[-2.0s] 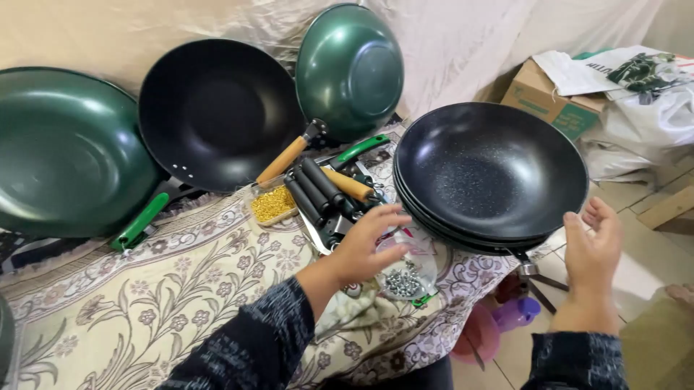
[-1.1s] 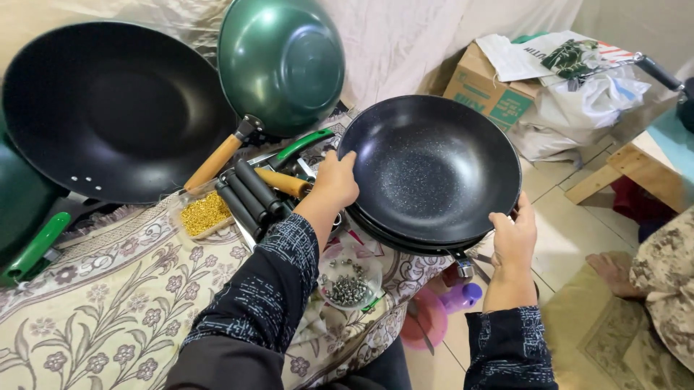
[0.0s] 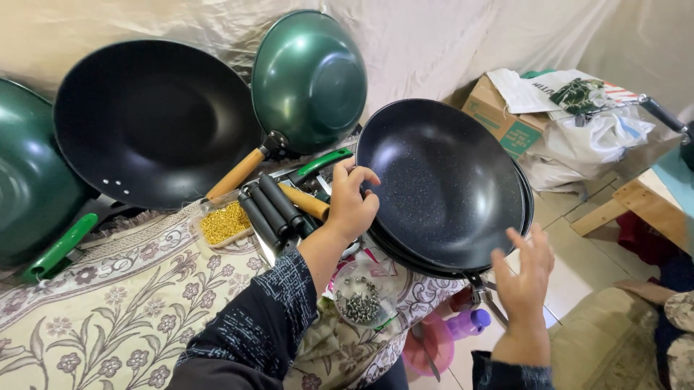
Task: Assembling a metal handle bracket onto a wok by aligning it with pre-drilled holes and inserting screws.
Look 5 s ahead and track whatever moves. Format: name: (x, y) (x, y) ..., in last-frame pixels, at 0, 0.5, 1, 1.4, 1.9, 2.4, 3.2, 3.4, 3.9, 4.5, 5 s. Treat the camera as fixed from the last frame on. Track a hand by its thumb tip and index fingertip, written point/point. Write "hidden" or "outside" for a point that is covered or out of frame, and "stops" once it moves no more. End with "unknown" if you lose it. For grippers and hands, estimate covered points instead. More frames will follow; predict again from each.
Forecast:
green wok with black speckled interior, no handle: (441, 184) (439, 179) (247, 255) (90, 362) (73, 383) (87, 374) (87, 336) (100, 315) (78, 322) outside outside
left hand: (368, 195)/(374, 185) (347, 204)/(355, 198) (145, 340)/(132, 342) outside outside outside outside/(0, 389) (60, 356)/(1, 344) (137, 279)/(137, 264) outside outside
right hand: (496, 253)/(509, 232) (465, 280)/(457, 275) (342, 359)/(342, 343) outside/(228, 385) outside/(213, 389) (270, 313)/(273, 295) (215, 356)/(225, 301) (220, 344)/(236, 284) (172, 372)/(135, 365) outside outside

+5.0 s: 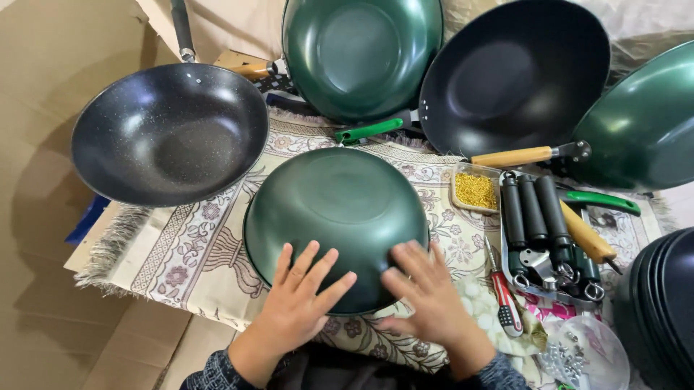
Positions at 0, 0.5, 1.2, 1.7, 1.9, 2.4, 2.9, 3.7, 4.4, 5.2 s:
green wok with black speckled interior, no handle: (336, 229) (362, 226) (374, 217) (368, 208) (366, 208) (363, 209) (365, 206) (357, 203) (355, 203) (356, 170)
silver metal handle bracket: (538, 265) (538, 265) (538, 265) (538, 265) (538, 265) (537, 257) (529, 259) (489, 270) (397, 261) (405, 229)
left hand: (317, 301)/(353, 277) (322, 285)/(354, 275) (407, 293)/(429, 278) (393, 289)/(421, 274) (390, 288)/(417, 274) (376, 284)/(398, 278) (375, 278)/(389, 275) (367, 257)/(384, 254) (364, 259)/(383, 254) (356, 212)/(389, 205)
right hand: (379, 327)/(385, 272) (428, 259)/(453, 229) (432, 263)/(458, 233) (430, 259)/(445, 231) (437, 269)/(442, 233) (521, 273)/(533, 256) (545, 283)/(546, 254) (490, 279)/(502, 270) (396, 294)/(390, 292) (417, 244)/(407, 230)

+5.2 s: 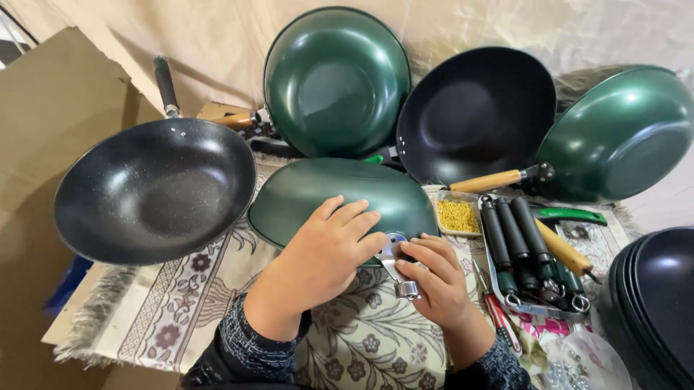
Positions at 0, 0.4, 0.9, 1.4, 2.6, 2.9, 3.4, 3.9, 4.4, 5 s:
green wok with black speckled interior, no handle: (344, 211) (345, 207) (346, 211) (351, 210) (360, 207) (360, 206) (357, 205) stops
left hand: (348, 251)/(379, 242) (350, 263)/(384, 235) (353, 262)/(387, 240) (357, 262)/(392, 241) (349, 261)/(382, 240) (350, 257)/(382, 239) (346, 258)/(380, 238) (347, 256)/(380, 237) (348, 256)/(381, 235) (349, 251)/(386, 235)
right hand: (409, 276)/(398, 264) (425, 271)/(399, 264) (430, 268)/(407, 263) (430, 271)/(405, 266) (577, 358)/(570, 351) (569, 358)/(561, 352) (582, 350)/(571, 343) (582, 356)/(569, 353) (568, 357)/(561, 359) (577, 369)/(566, 356)

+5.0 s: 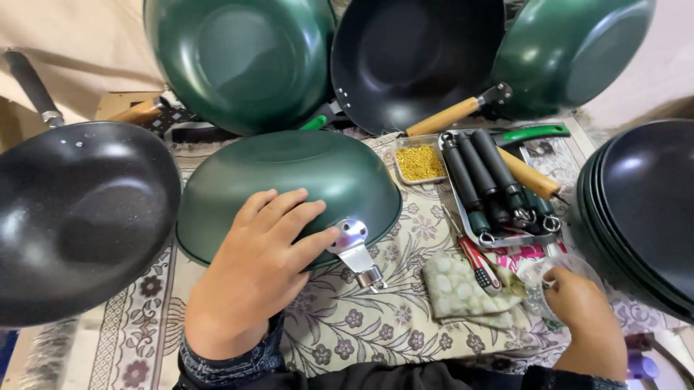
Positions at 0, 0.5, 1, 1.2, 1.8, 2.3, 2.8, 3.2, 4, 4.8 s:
green wok with black speckled interior, no handle: (288, 199) (286, 202) (285, 203) (285, 202) (275, 203) (279, 221) (283, 229) (280, 229) (278, 228) (285, 222)
silver metal handle bracket: (357, 252) (356, 252) (355, 253) (354, 251) (348, 250) (351, 278) (346, 296) (342, 301) (340, 299) (341, 291)
left hand: (298, 256)/(334, 232) (296, 259)/(334, 233) (295, 260)/(333, 233) (293, 257)/(333, 232) (290, 257)/(327, 229) (310, 270)/(327, 258) (309, 285)/(322, 276) (312, 290)/(323, 279) (321, 296)/(325, 285) (325, 285)/(323, 278)
right hand: (558, 293)/(546, 281) (557, 294)/(546, 289) (560, 290)/(550, 274) (565, 285)/(555, 278) (377, 267)/(376, 260) (336, 271)/(334, 249) (377, 274)/(359, 298) (355, 272)/(338, 277) (362, 279)/(349, 276) (383, 264)/(369, 250)

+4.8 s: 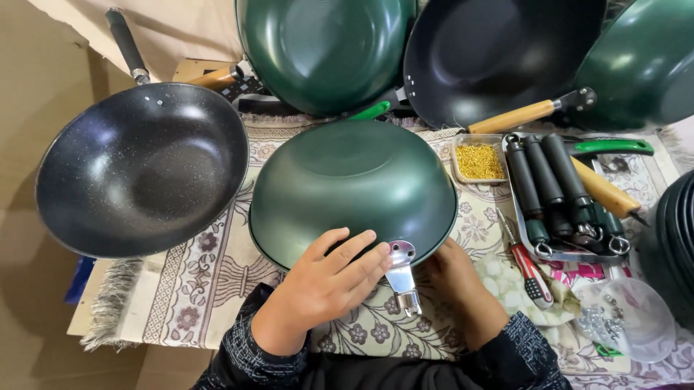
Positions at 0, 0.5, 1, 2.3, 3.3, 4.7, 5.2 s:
green wok with black speckled interior, no handle: (354, 199) (356, 194) (354, 198) (357, 205) (365, 206) (368, 208) (361, 210)
left hand: (385, 267)/(385, 260) (383, 262)/(387, 257) (384, 263)/(385, 256) (383, 273)/(392, 260) (394, 285)/(395, 266) (400, 289)/(396, 266) (390, 293)/(392, 269)
right hand: (426, 258)/(414, 242) (407, 265)/(407, 252) (407, 272)/(400, 260) (390, 294)/(390, 250) (408, 305)/(398, 260) (398, 275)/(391, 260) (395, 258)/(393, 269)

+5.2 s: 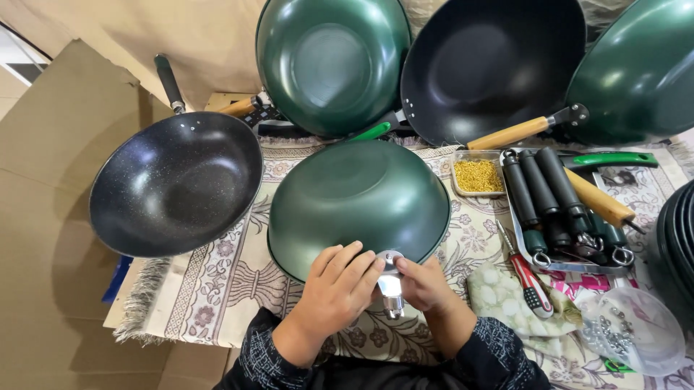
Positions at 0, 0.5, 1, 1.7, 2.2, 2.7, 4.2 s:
green wok with black speckled interior, no handle: (359, 212) (362, 216) (365, 211) (364, 213) (354, 215) (350, 214) (344, 220)
silver metal handle bracket: (390, 282) (401, 279) (414, 270) (419, 271) (406, 279) (402, 280) (397, 288)
left hand: (378, 281)/(382, 262) (378, 306)/(377, 293) (403, 256)/(396, 236) (409, 248)/(391, 223) (395, 268)/(373, 243) (389, 268)/(360, 247) (389, 274)/(389, 258)
right hand: (393, 260)/(392, 270) (400, 255)/(399, 270) (414, 256)/(412, 244) (422, 249)/(416, 258) (469, 282)/(462, 274) (483, 282)/(489, 276) (642, 311)/(654, 292)

